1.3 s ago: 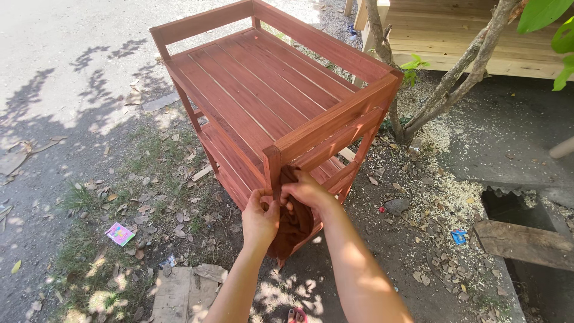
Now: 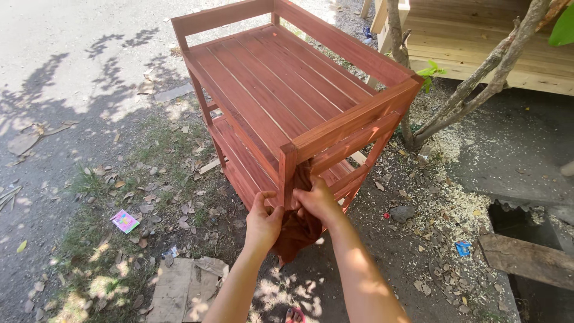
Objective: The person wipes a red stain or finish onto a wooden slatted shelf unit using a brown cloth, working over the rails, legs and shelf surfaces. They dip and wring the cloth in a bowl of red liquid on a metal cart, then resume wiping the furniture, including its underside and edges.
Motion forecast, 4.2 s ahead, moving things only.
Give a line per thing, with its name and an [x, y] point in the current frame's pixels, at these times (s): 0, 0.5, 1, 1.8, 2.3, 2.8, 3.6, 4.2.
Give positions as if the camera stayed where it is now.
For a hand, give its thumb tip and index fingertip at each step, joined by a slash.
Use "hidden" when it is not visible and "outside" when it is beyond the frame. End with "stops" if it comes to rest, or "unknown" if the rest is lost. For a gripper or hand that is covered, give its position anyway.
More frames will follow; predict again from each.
brown cloth: [298, 224] [295, 218] [293, 225] [205, 198] [78, 143] [86, 67] outside [149, 30]
left hand: [279, 208]/[274, 196] [272, 199]/[268, 189] [269, 205]/[265, 196] [177, 178]/[169, 173] [54, 136]/[47, 121] [80, 65]/[81, 50] outside/[143, 6] [168, 26]/[165, 35]
right hand: [297, 191]/[300, 191] [300, 189]/[303, 192] [289, 196]/[297, 184] [211, 189]/[212, 177] [94, 134]/[95, 131] [99, 53]/[87, 53] outside [150, 15]/[163, 19]

